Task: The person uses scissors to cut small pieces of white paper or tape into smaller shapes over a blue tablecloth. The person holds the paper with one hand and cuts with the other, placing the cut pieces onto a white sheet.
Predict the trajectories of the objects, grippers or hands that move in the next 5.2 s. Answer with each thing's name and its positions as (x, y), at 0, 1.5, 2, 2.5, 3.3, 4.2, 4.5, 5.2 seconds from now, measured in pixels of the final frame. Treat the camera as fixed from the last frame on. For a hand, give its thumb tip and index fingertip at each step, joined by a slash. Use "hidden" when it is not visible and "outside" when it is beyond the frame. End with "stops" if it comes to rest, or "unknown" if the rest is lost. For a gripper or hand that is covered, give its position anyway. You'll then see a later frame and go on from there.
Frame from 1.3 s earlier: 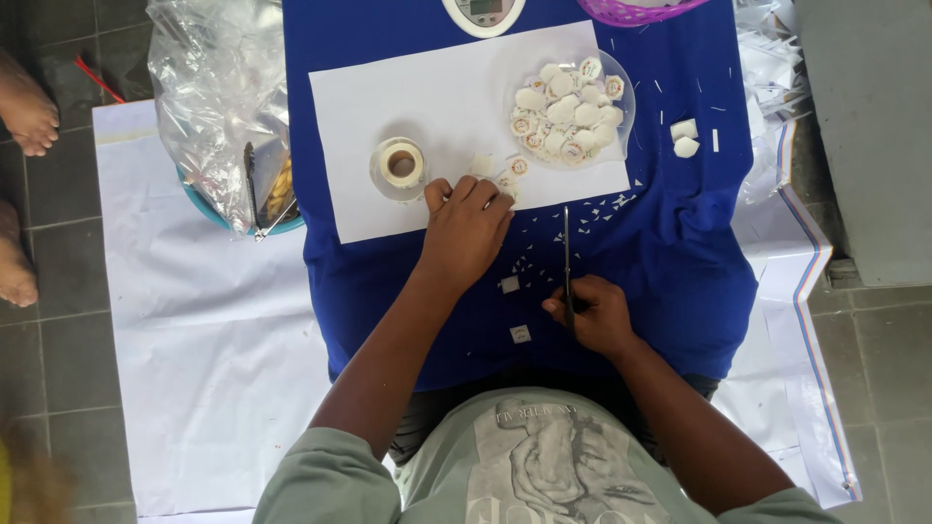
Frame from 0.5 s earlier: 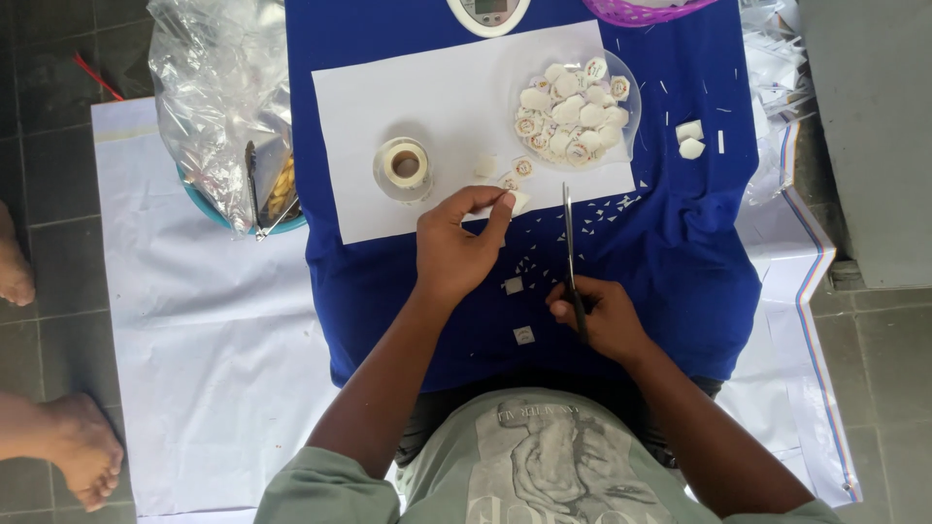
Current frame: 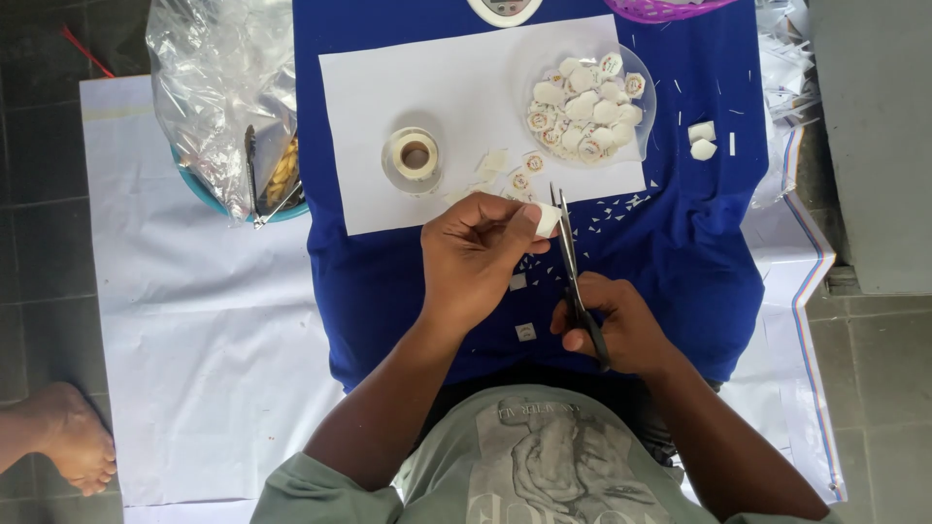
black-handled scissors: (572, 277) (566, 279) (567, 277) (568, 278) (558, 290) (575, 275) (565, 282) (564, 288)
small white paper piece: (545, 220) (540, 205) (531, 203) (507, 214) (525, 222) (529, 216) (516, 206) (525, 218)
left hand: (535, 211)/(535, 216) (538, 220)/(533, 216) (535, 218)/(512, 183) (513, 220)/(501, 196) (520, 222)/(506, 217) (521, 218)/(515, 205) (519, 218)/(508, 215) (532, 228)/(525, 228)
right hand: (558, 351)/(557, 331) (537, 356)/(535, 327) (536, 346)/(543, 330) (539, 342)/(548, 331) (538, 362)/(542, 338) (548, 337)/(556, 329) (542, 352)/(546, 331) (548, 359)/(553, 340)

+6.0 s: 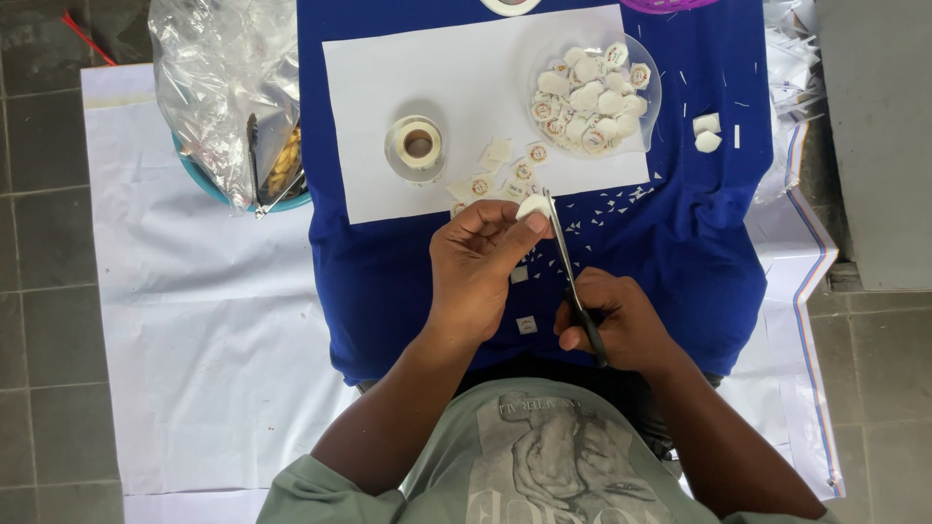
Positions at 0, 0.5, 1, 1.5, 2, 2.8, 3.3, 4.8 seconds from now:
black-handled scissors: (569, 278) (574, 279) (571, 279) (613, 250) (610, 251) (611, 253) (609, 255) (600, 291)
small white paper piece: (534, 208) (537, 212) (536, 212) (546, 145) (587, 93) hidden hidden hidden
small white paper piece: (518, 274) (518, 274) (518, 274) (518, 274) (518, 274) (521, 273) hidden (566, 225)
left hand: (543, 217)/(536, 214) (544, 221)/(537, 218) (545, 221)/(538, 219) (552, 155)/(536, 146) (580, 95)/(579, 87) (526, 277)/(526, 259) (515, 278)/(514, 274) (576, 223)/(565, 205)
right hand: (552, 351)/(556, 332) (563, 356)/(559, 331) (554, 352)/(561, 333) (584, 284)/(594, 294) (582, 277)/(594, 290) (581, 276)/(592, 287) (580, 275)/(591, 288) (588, 369)/(587, 343)

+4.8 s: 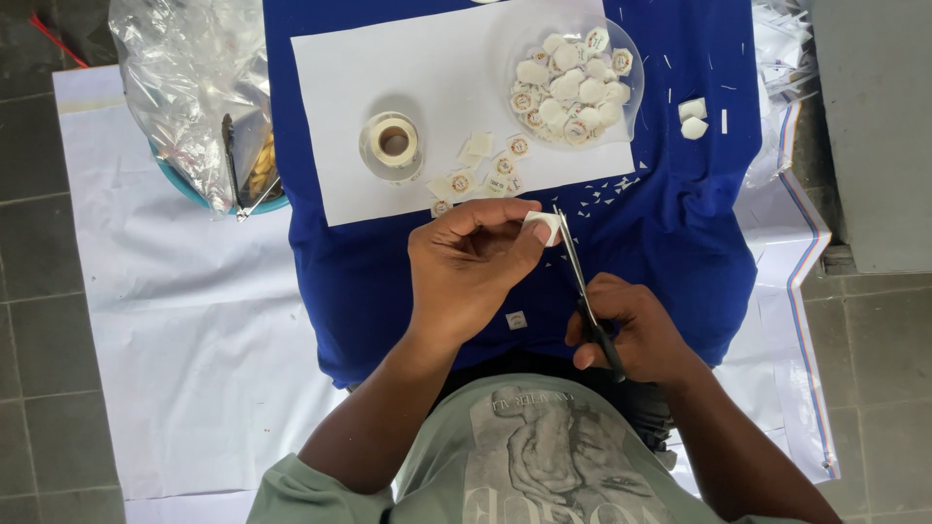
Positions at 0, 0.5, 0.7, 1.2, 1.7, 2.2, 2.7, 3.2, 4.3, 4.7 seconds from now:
black-handled scissors: (581, 291) (581, 293) (583, 292) (577, 298) (572, 292) (576, 286) (567, 298) (566, 294) (555, 279) (553, 282)
small white paper piece: (542, 227) (544, 233) (541, 229) (544, 224) (540, 224) (528, 228) (533, 233) (532, 234) (518, 201) (518, 206)
left hand: (549, 227)/(537, 208) (549, 232)/(538, 212) (540, 231)/(535, 211) (538, 231)/(521, 222) (537, 234)/(520, 231) (525, 230)/(523, 210) (523, 230)/(497, 238) (524, 232)/(496, 237) (503, 218)/(500, 213) (503, 223)/(500, 217)
right hand: (570, 372)/(570, 344) (566, 374)/(569, 348) (564, 367)/(572, 346) (560, 380)/(558, 343) (556, 372)/(556, 343) (550, 358)/(559, 340) (550, 379)/(555, 346) (549, 368)/(558, 346) (526, 338)/(535, 326) (527, 349)/(540, 330)

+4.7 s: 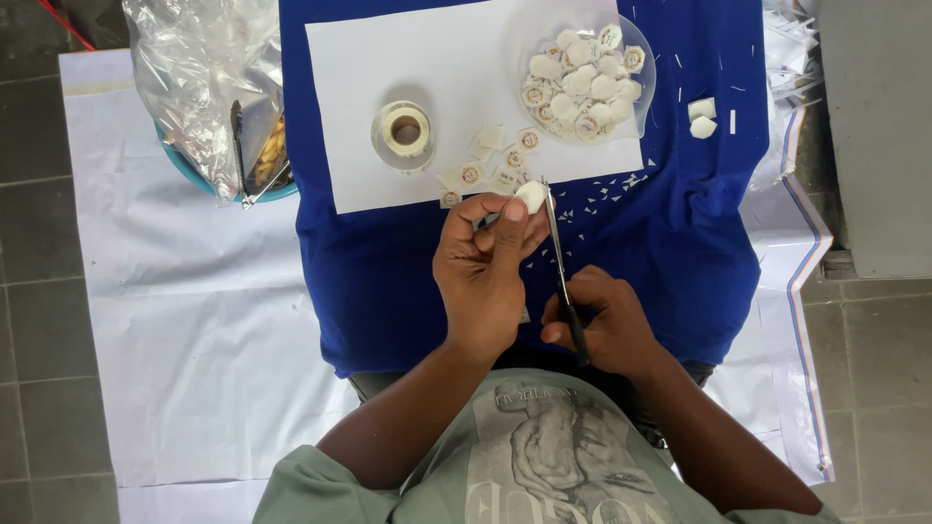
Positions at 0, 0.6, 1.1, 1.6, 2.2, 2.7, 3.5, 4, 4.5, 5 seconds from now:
black-handled scissors: (562, 274) (595, 252) (579, 265) (564, 264) (563, 269) (556, 255) (558, 248) (560, 250) (564, 256) (567, 248)
small white paper piece: (530, 196) (548, 149) hidden hidden hidden hidden hidden hidden hidden hidden
small white paper piece: hidden hidden hidden hidden hidden (498, 162) (524, 164) (524, 166) (529, 171) (531, 172)
left hand: (518, 210)/(514, 205) (541, 154)/(529, 149) (554, 72)/(550, 39) (506, 198)/(502, 180) (498, 180)/(501, 161) (489, 167)/(499, 144) (519, 164)/(494, 134) (524, 167)/(503, 143) (533, 169)/(519, 151) (523, 167)/(518, 155)
right hand: (535, 338)/(547, 321) (562, 295)/(575, 300) (559, 295)/(589, 303) (553, 293)/(578, 300) (550, 295)/(579, 306) (534, 295)/(547, 288) (540, 305)/(546, 302) (540, 309)/(555, 306) (544, 319)/(553, 307) (544, 308)/(551, 295)

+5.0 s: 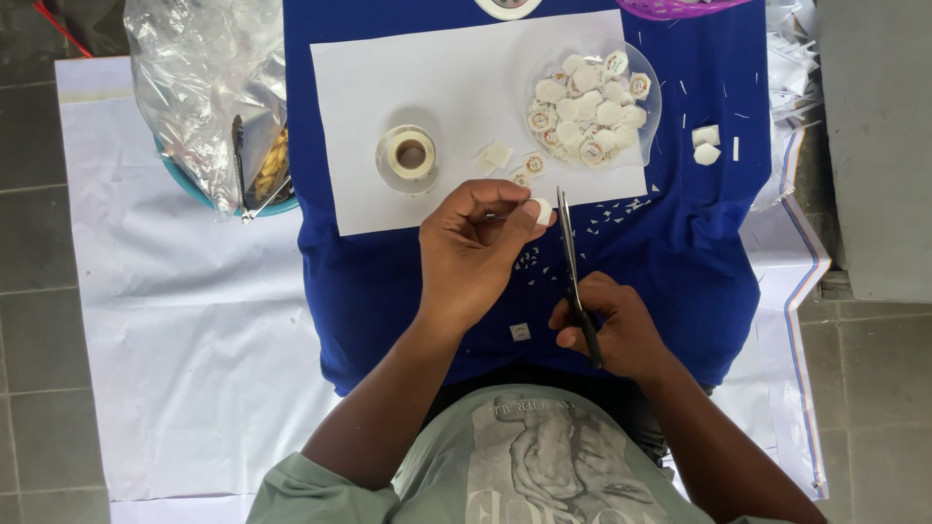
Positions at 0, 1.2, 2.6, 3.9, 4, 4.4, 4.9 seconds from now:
black-handled scissors: (572, 279) (570, 278) (587, 270) (571, 305) (570, 300) stops
small white paper piece: (540, 211) (548, 200) (530, 218) (538, 245) (538, 245) (526, 239) (532, 228)
left hand: (533, 206)/(528, 194) (547, 209)/(534, 204) (532, 218)/(523, 196) (534, 243)/(511, 228) (534, 241)/(510, 228) (522, 231)/(524, 213) (535, 237)/(525, 230)
right hand: (550, 341)/(556, 325) (545, 335)/(550, 331) (552, 321)/(568, 324) (550, 372)/(563, 360) (550, 363)/(568, 359) (547, 360)/(556, 346) (547, 358)/(557, 345)

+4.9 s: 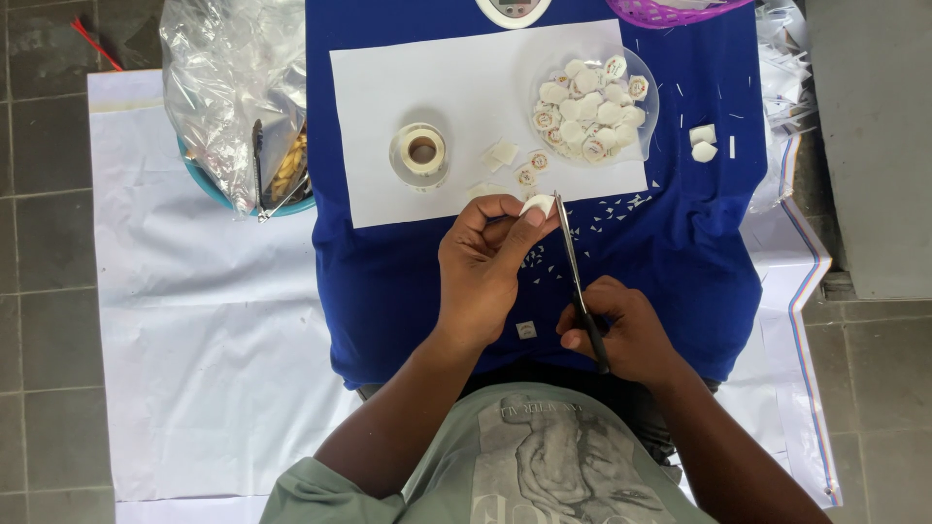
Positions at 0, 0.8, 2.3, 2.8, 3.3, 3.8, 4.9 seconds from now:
black-handled scissors: (575, 282) (579, 282) (598, 275) (585, 275) (582, 274) (587, 270) (584, 265)
small white paper piece: hidden hidden (552, 206) (556, 202) (556, 201) (557, 182) (563, 190)
left hand: (540, 214)/(531, 210) (549, 213)/(541, 213) (547, 204)/(546, 197) (554, 191)/(552, 192) (557, 193)/(552, 195) (562, 194)/(552, 187) (567, 206)/(557, 198)
right hand: (553, 340)/(562, 330) (558, 337)/(573, 335) (574, 304)/(586, 314) (565, 325)/(575, 320) (564, 325)/(581, 328) (565, 321)/(570, 314) (559, 317)/(568, 318)

